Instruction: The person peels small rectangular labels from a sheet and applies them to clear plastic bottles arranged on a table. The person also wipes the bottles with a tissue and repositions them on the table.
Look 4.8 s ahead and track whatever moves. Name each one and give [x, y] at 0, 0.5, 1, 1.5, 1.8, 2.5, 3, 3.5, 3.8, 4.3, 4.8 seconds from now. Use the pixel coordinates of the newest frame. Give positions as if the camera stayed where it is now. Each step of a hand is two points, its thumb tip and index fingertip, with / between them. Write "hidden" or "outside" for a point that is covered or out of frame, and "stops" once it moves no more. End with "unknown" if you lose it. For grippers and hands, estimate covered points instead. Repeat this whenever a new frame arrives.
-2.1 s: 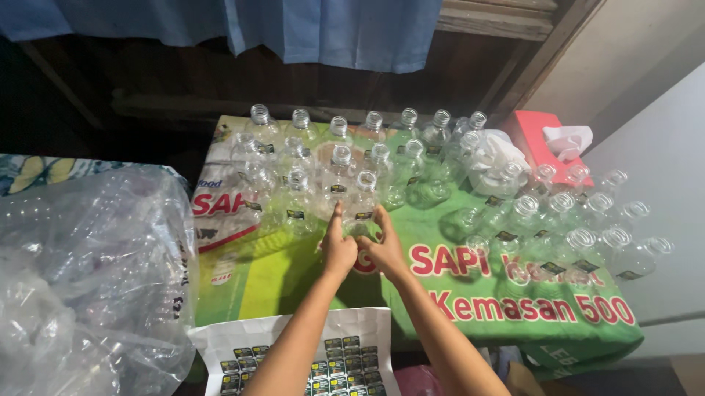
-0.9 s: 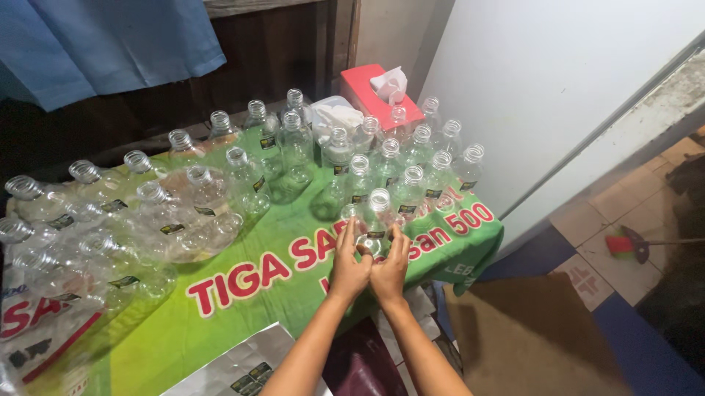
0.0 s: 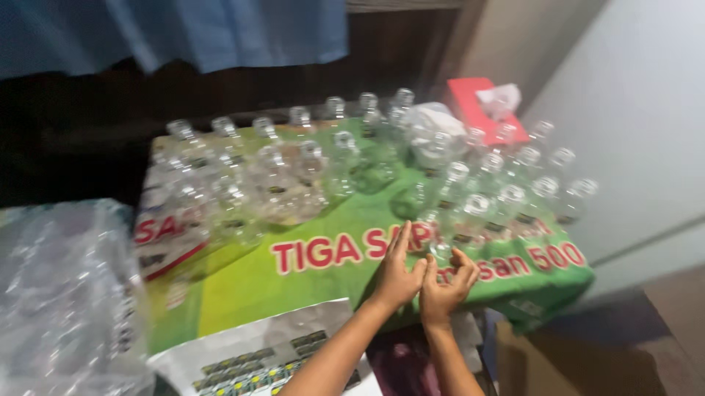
clear plastic bottle: [235, 217] [235, 217] [235, 217] [240, 226] [268, 232] [331, 228] [353, 221] [362, 218] [365, 205] [362, 206] [365, 211]
clear plastic bottle: [394, 145] [394, 145] [394, 145] [394, 145] [394, 145] [394, 145] [394, 145] [394, 145] [398, 155] [400, 160] [400, 177]
left hand: [420, 260]/[404, 223] [286, 250]/[257, 228] [230, 244]/[207, 235] [253, 245]/[227, 232] [286, 252]/[257, 236] [345, 243]/[312, 219] [365, 238]/[334, 212] [382, 230]/[345, 198] [381, 220]/[347, 190] [376, 220]/[345, 192] [382, 226]/[348, 198]
right hand: [429, 257]/[452, 249] [302, 250]/[320, 224] [250, 245]/[271, 215] [250, 255]/[268, 223] [268, 261]/[293, 226] [330, 250]/[350, 224] [361, 246]/[372, 220] [393, 167]/[397, 151] [386, 143]/[393, 122] [387, 141]/[398, 141] [401, 156]/[394, 135]

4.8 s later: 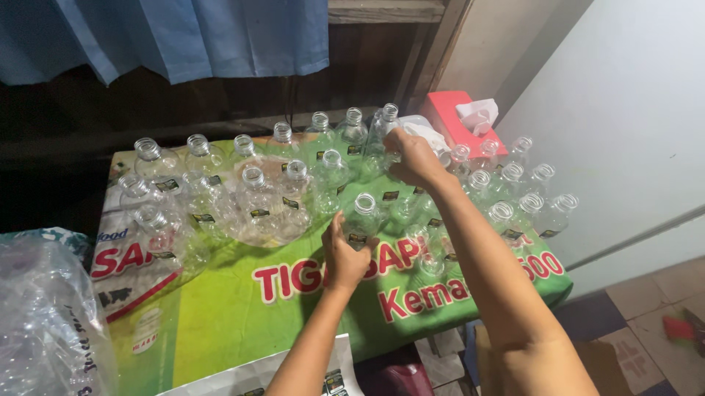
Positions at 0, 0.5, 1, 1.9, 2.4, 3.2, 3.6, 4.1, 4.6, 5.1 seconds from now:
clear plastic bottle: [359, 227] [369, 228] [371, 229] [404, 220] [408, 219] [405, 223] stops
clear plastic bottle: [331, 184] [331, 184] [331, 184] [331, 184] [331, 184] [331, 184] [331, 184] [331, 184] [340, 212] [381, 263]
clear plastic bottle: [294, 197] [294, 197] [294, 197] [294, 197] [294, 197] [294, 197] [294, 197] [294, 197] [301, 218] [315, 270]
left hand: [376, 241]/[340, 212] [388, 244]/[349, 212] [382, 253]/[348, 218] [392, 248]/[374, 217] [387, 252]/[379, 217] [373, 250]/[355, 222] [316, 214]/[304, 191] [304, 202]/[292, 175] [310, 210]/[304, 203] [324, 252]/[315, 238]
right hand: [395, 167]/[388, 145] [403, 170]/[388, 152] [412, 229]/[415, 209] [394, 262]/[408, 240] [391, 263]/[411, 240] [383, 282]/[396, 263] [341, 219]/[345, 196] [330, 187]/[332, 163] [337, 200]/[343, 194] [377, 239]/[386, 232]

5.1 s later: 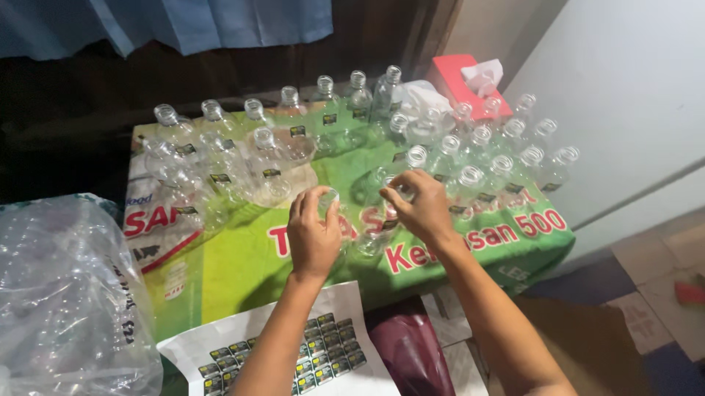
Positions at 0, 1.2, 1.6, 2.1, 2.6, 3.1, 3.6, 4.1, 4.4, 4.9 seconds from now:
clear plastic bottle: [389, 218] [406, 214] [406, 214] [406, 214] [416, 212] [425, 210] [425, 206] [459, 201] [428, 243] [420, 274]
clear plastic bottle: [327, 223] [365, 217] [358, 216] [358, 212] [358, 210] stops
left hand: [335, 202]/[326, 190] [374, 211]/[353, 188] [368, 238]/[335, 208] [373, 231]/[341, 203] [374, 229]/[342, 202] [372, 225]/[342, 199] [371, 225]/[338, 198] [370, 237]/[349, 211] [408, 287]/[381, 238] [421, 309]/[384, 261]
right hand: [383, 192]/[393, 185] [405, 226]/[417, 210] [353, 244]/[380, 217] [374, 249]/[393, 223] [393, 233]/[435, 222] [400, 230]/[437, 219] [408, 237]/[446, 223] [475, 190]/[474, 188] [477, 223]/[466, 218] [440, 256]/[422, 254]

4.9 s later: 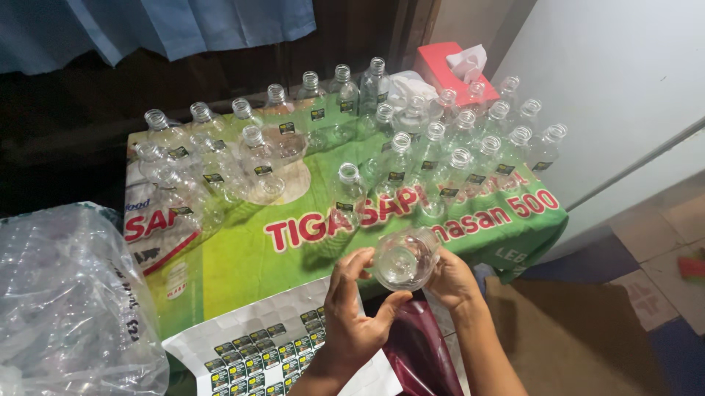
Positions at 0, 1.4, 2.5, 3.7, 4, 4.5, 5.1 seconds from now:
clear plastic bottle: [405, 260] [404, 252] [425, 216] [266, 253] [167, 259] [174, 260] [169, 271]
clear plastic bottle: [346, 198] [346, 198] [346, 198] [346, 198] [346, 198] [342, 202] [387, 200]
left hand: [409, 294]/[369, 249] [356, 284]/[342, 241] [350, 268]/[351, 258] [282, 266]/[225, 237] [205, 264]/[138, 259] [208, 265]/[133, 259] [203, 267]/[119, 260]
right hand: [432, 241]/[415, 240] [484, 246]/[475, 247] [442, 208]/[441, 198] [288, 250]/[281, 229] [336, 199]/[335, 177] [338, 192]/[337, 173] [390, 175]/[390, 162]

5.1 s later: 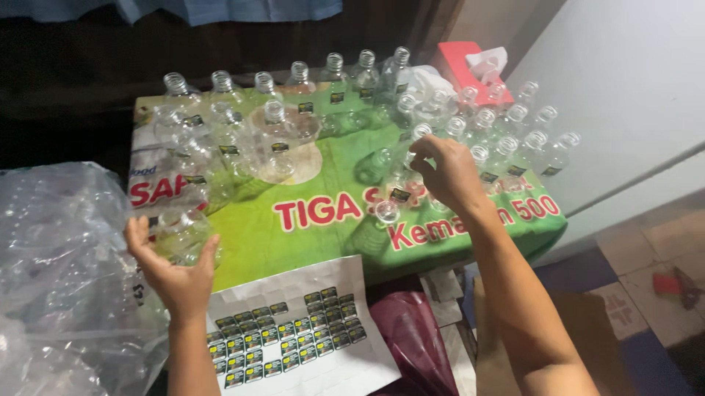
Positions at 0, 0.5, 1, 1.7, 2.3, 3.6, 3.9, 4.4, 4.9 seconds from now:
clear plastic bottle: [404, 188] [430, 188] stops
clear plastic bottle: [279, 139] [279, 139] [279, 139] [277, 140] [293, 141] [352, 259] [351, 258] [343, 214] [357, 148]
left hand: [214, 236]/[132, 220] [333, 218]/[315, 194] [361, 213]/[338, 179] [344, 238]/[302, 196] [341, 238]/[305, 199] [338, 252]/[333, 218] [340, 249]/[334, 217] [328, 210]/[315, 181] [363, 184]/[339, 157]
right hand: [412, 163]/[414, 150] [443, 167]/[441, 158] [415, 158]/[414, 145] [269, 173]/[308, 133] [285, 175]/[310, 144] [369, 248]/[369, 228] [369, 250]/[369, 231] [329, 261]/[354, 215] [352, 201]/[376, 171]

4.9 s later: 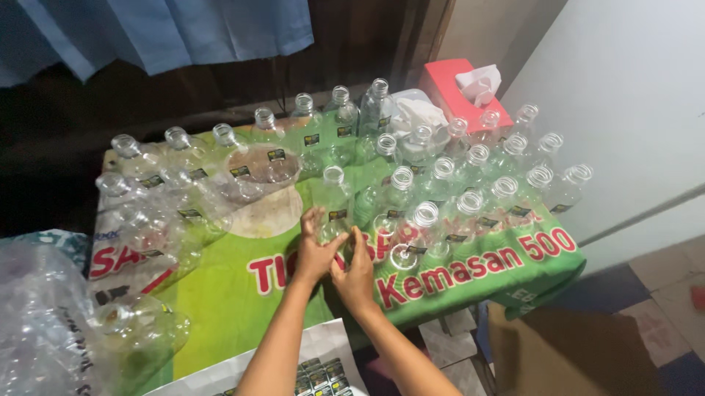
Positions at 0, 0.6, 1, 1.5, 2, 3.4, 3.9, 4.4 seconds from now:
clear plastic bottle: [334, 206] [352, 186] stops
clear plastic bottle: [188, 206] [188, 206] [188, 206] [188, 206] [185, 216] [365, 225] [359, 230] [359, 230]
left hand: [346, 239]/[319, 211] [360, 212]/[331, 187] [351, 221]/[315, 187] [259, 266]/[230, 246] [248, 270]/[220, 254] [363, 260]/[335, 220] [337, 258]/[310, 224] [238, 262]/[217, 249]
right hand: [334, 261]/[357, 227] [347, 246]/[361, 221] [343, 245]/[353, 222] [280, 255]/[291, 230] [159, 206]/[164, 172] [361, 210]/[358, 185] [345, 207]/[340, 179] [253, 209]/[250, 189]

